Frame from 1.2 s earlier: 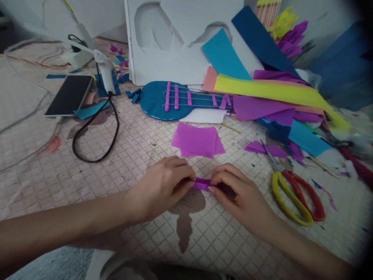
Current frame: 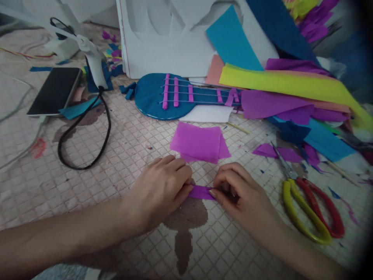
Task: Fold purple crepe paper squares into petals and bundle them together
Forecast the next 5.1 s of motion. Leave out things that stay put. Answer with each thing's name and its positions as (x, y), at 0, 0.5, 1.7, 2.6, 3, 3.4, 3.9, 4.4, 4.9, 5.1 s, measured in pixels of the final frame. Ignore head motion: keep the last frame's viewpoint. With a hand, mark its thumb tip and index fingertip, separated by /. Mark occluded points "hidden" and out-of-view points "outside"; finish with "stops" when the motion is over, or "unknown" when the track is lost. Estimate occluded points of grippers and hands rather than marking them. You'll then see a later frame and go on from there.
folded purple crepe paper strip: (201, 192) (201, 193) (195, 193) (211, 195) (211, 195) (198, 197) (224, 202) (284, 172) (290, 145) (282, 146)
left hand: (190, 182)/(184, 187) (191, 190)/(196, 189) (168, 232)/(184, 195) (185, 238)/(202, 196) (184, 237)/(201, 198) (190, 216)/(196, 179) (213, 203)/(218, 207) (270, 165)/(266, 170) (297, 143)/(285, 141) (281, 142)/(270, 139)
right hand: (217, 188)/(217, 191) (216, 188)/(216, 193) (218, 234)/(211, 199) (241, 232)/(229, 204) (215, 194)/(213, 188) (214, 196)/(217, 198) (228, 208)/(228, 212) (313, 193)/(301, 193) (299, 198)/(306, 187) (297, 198)/(307, 175)

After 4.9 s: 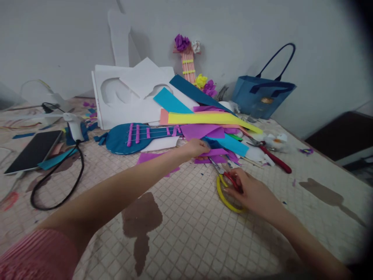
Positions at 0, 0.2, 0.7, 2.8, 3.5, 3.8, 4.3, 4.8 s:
folded purple crepe paper strip: (213, 153) (213, 155) (212, 156) hidden (213, 160) (213, 161) (212, 161) (204, 162)
scissors with yellow and red handles: (228, 180) (228, 180) (252, 195) (221, 173) (221, 177) stops
right hand: (228, 187)/(231, 178) (227, 187)/(228, 170) (252, 200)/(253, 180) (223, 179)/(224, 168) (214, 171)/(209, 157) (218, 168)/(211, 157) (226, 164)/(215, 158) (232, 161)/(222, 155)

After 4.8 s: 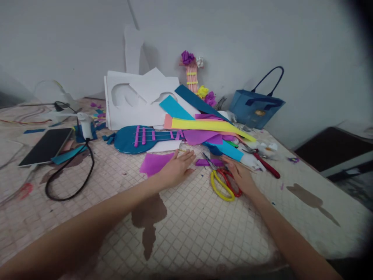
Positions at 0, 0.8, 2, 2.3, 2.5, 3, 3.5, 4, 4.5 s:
purple crepe paper square: (156, 163) (163, 163) (167, 169) (166, 166) (172, 164) (176, 165) (177, 163) (181, 160) (184, 155)
purple crepe paper square: (156, 165) (156, 165) (156, 165) (156, 165) (156, 165) (156, 165) (156, 165) (160, 171) (154, 156)
left hand: (191, 170)/(197, 157) (155, 170)/(160, 159) (155, 171)/(159, 174) (154, 167)/(156, 162) (156, 172)/(155, 168) (153, 174)/(155, 174) (151, 164)/(147, 164) (151, 166)/(150, 161) (150, 150)/(145, 152)
right hand: (230, 164)/(221, 159) (172, 170)/(169, 171) (176, 174)/(173, 176) (180, 168)/(181, 168) (182, 164)/(186, 165) (183, 163)/(187, 162) (186, 162)/(189, 160) (188, 159)/(191, 158) (192, 155)/(196, 156)

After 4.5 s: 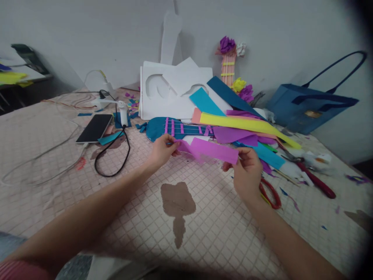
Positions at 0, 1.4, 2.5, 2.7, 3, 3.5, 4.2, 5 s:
purple crepe paper square: (214, 152) (196, 175) (185, 191) (184, 190) (184, 188) (194, 180) stops
left hand: (181, 142)/(175, 143) (194, 171)/(196, 174) (174, 204)/(176, 207) (176, 200)/(178, 203) (179, 197)/(179, 203) (188, 190)/(190, 192) (190, 186)/(188, 186) (190, 186)/(187, 186)
right hand: (230, 154)/(234, 154) (207, 177)/(204, 176) (201, 202)/(194, 204) (197, 203)/(193, 205) (195, 200)/(196, 203) (205, 195)/(202, 197) (203, 188)/(204, 192) (202, 189)/(204, 192)

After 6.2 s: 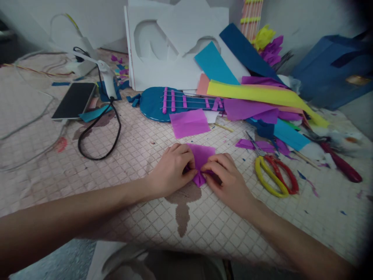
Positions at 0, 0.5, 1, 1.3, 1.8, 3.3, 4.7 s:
left hand: (193, 169)/(192, 170) (194, 169)/(192, 171) (191, 167)/(193, 168) (191, 167)/(193, 168) (193, 169)/(194, 170) (194, 169)/(193, 170) (180, 189)/(189, 171)

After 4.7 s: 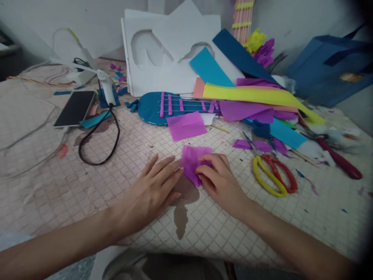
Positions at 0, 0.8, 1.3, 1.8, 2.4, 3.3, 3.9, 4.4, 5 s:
left hand: (178, 191)/(186, 173) (184, 215)/(197, 194) (188, 205)/(197, 194) (190, 206)/(200, 191) (191, 207)/(201, 193) (191, 206)/(198, 195) (192, 207)/(201, 194) stops
right hand: (203, 174)/(195, 175) (203, 174)/(195, 176) (203, 174)/(196, 175) (203, 173)/(197, 175) (210, 167)/(202, 164) (211, 204)/(199, 185) (223, 192)/(218, 167) (235, 196)/(226, 173) (214, 201)/(200, 183)

